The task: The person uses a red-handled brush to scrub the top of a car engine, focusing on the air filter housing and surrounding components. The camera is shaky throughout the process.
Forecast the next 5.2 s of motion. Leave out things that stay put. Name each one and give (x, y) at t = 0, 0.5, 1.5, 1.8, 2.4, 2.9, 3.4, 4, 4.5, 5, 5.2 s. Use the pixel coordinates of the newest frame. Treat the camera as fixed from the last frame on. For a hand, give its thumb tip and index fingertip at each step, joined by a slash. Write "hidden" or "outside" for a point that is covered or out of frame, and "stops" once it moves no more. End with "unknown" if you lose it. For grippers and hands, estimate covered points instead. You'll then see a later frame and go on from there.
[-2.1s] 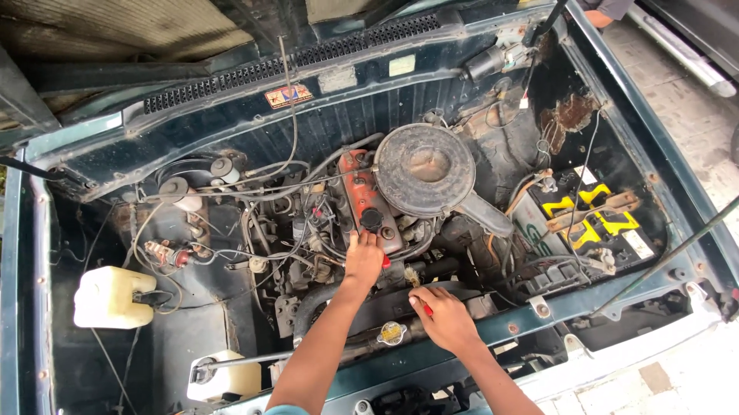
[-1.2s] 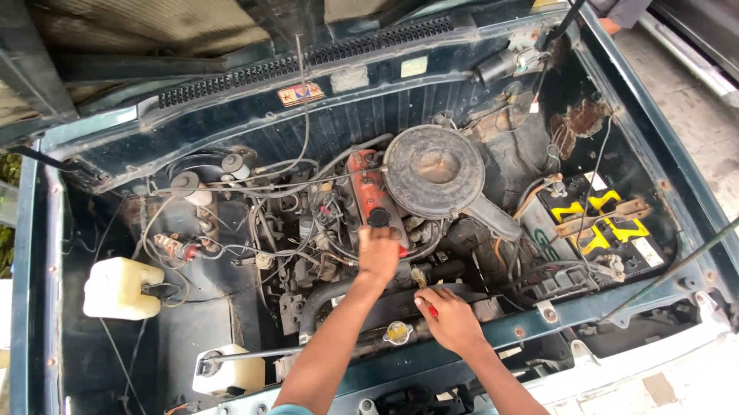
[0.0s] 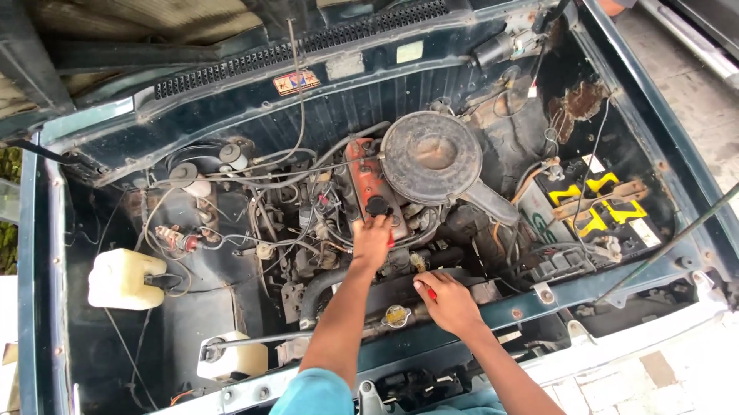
red-handled brush: (425, 282) (424, 282) (390, 238) (406, 221) (408, 228) (404, 230) (422, 231) (407, 238) (418, 243) (428, 270) (418, 276)
red-handled screwdriver: (390, 239) (361, 267) (357, 313) (358, 311) (358, 312) (359, 311) (360, 312) (359, 309) (354, 263) (346, 254) (357, 245)
left hand: (388, 234)/(389, 221) (366, 257)/(358, 246) (364, 308)/(357, 292) (364, 305)/(358, 291) (364, 306)/(357, 293) (364, 305)/(357, 293) (363, 305)/(357, 293) (368, 303)/(358, 292) (365, 256)/(366, 244) (358, 248)/(359, 246) (372, 239)/(372, 233)
right hand: (419, 286)/(414, 282) (419, 286)/(415, 283) (383, 236)/(378, 239) (406, 223)/(397, 220) (404, 230)/(397, 229) (405, 232)/(394, 228) (420, 231)/(411, 233) (401, 244)/(397, 236) (413, 247)/(407, 240) (424, 276)/(419, 266) (414, 281)/(406, 272)

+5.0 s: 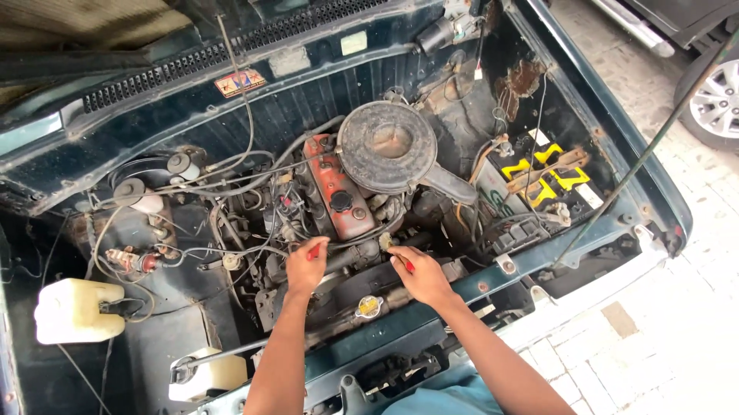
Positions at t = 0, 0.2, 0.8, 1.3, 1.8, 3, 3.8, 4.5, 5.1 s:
red-handled brush: (397, 255) (388, 262) (387, 261) (389, 263) (427, 189) (399, 122) (404, 139) (398, 140) (406, 145)
red-handled screwdriver: (315, 250) (325, 240) (347, 237) (357, 234) (353, 276) (359, 293) stops
left hand: (327, 243)/(328, 241) (340, 232)/(339, 225) (352, 232)/(355, 230) (364, 234)/(369, 235) (360, 265)/(365, 262) (366, 283)/(370, 282) stops
right hand: (394, 260)/(387, 251) (384, 267)/(376, 259) (385, 267)/(378, 261) (385, 268)/(377, 262) (428, 192)/(421, 191) (395, 122)/(405, 139) (414, 145)/(405, 155) (402, 148)/(411, 155) (415, 146)/(413, 161)

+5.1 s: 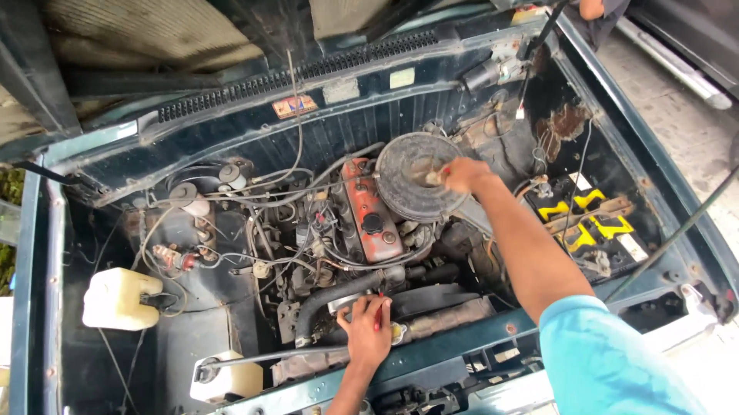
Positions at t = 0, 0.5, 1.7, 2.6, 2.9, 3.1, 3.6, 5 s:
red-handled brush: (441, 175) (425, 178) (441, 214) (512, 211) (499, 224) (502, 210) (506, 208) (484, 226)
right hand: (450, 178)/(447, 192) (422, 181)/(420, 184) (438, 217)/(434, 220) (508, 206)/(518, 211) (494, 221)/(505, 224) (494, 210)/(507, 219) (496, 207)/(512, 220) (483, 224)/(479, 221)

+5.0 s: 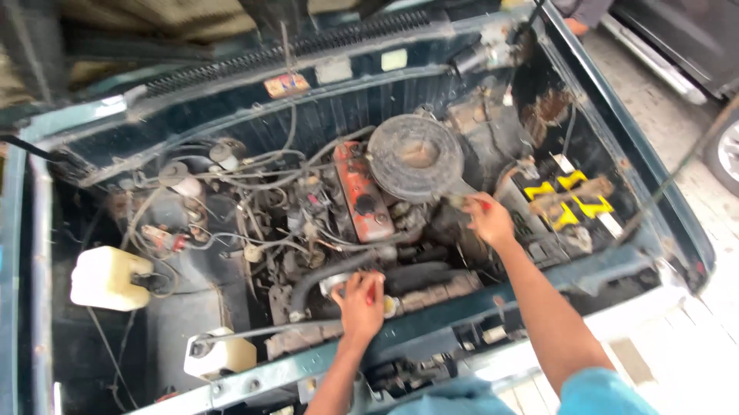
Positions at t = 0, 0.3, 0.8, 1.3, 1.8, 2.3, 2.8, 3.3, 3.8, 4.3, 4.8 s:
red-handled brush: (472, 204) (480, 217) (479, 230) (463, 254) (491, 210) (464, 204) (389, 238) (374, 230) (381, 243) (397, 240) (400, 243)
red-handled screwdriver: (372, 292) (370, 282) (390, 207) (410, 208) (374, 223) (353, 245) (332, 266) (319, 291) (335, 276) (329, 269) (325, 279)
left hand: (379, 280)/(381, 282) (383, 271)/(385, 271) (401, 200)/(402, 198) (419, 206)/(418, 202) (377, 217)/(380, 218) (358, 237)/(360, 239) (340, 257)/(344, 254) (329, 278)/(333, 275) (344, 266)/(346, 261) (341, 258)/(345, 254) (334, 267)/(337, 263)
right hand: (471, 202)/(467, 199) (482, 218)/(477, 215) (476, 231)/(473, 225) (458, 260)/(457, 251) (483, 202)/(485, 202) (454, 202)/(459, 203) (384, 240)/(377, 238) (370, 235)/(367, 232) (376, 243)/(371, 245) (392, 244)/(391, 244) (396, 245)/(395, 241)

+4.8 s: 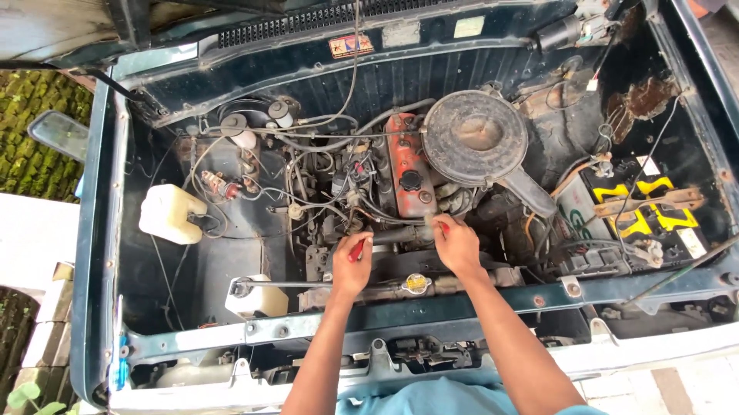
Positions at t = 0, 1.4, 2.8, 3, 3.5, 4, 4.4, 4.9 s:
red-handled brush: (439, 225) (430, 227) (435, 230) (424, 233) (417, 237) (423, 238) (441, 231) (422, 235)
red-handled screwdriver: (358, 248) (374, 250) (386, 247) (378, 247) (362, 239) (368, 257) stops
left hand: (369, 238)/(372, 234) (378, 242)/(381, 241) (395, 237)/(397, 235) (380, 243)/(379, 242) (369, 232)/(372, 227) (374, 249)/(376, 246) stops
right hand: (434, 226)/(433, 222) (428, 229)/(421, 228) (428, 229)/(424, 225) (416, 237)/(413, 237) (414, 236)/(409, 232) (417, 245)/(413, 243) (435, 230)/(432, 228) (420, 238)/(417, 236)

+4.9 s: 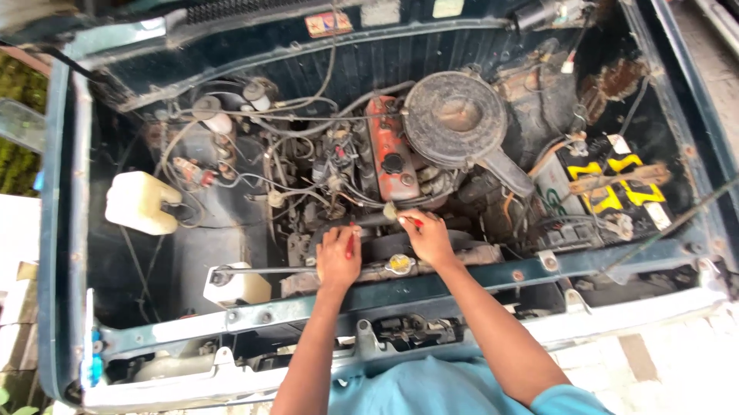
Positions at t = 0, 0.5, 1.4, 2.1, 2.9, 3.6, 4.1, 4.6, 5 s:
right hand: (403, 221)/(400, 220) (401, 222)/(398, 220) (398, 221)/(397, 219) (395, 228)/(387, 227) (388, 220)/(387, 218) (409, 212)/(404, 212) (398, 221)/(398, 218) (394, 222)/(390, 222) (392, 225)/(389, 227)

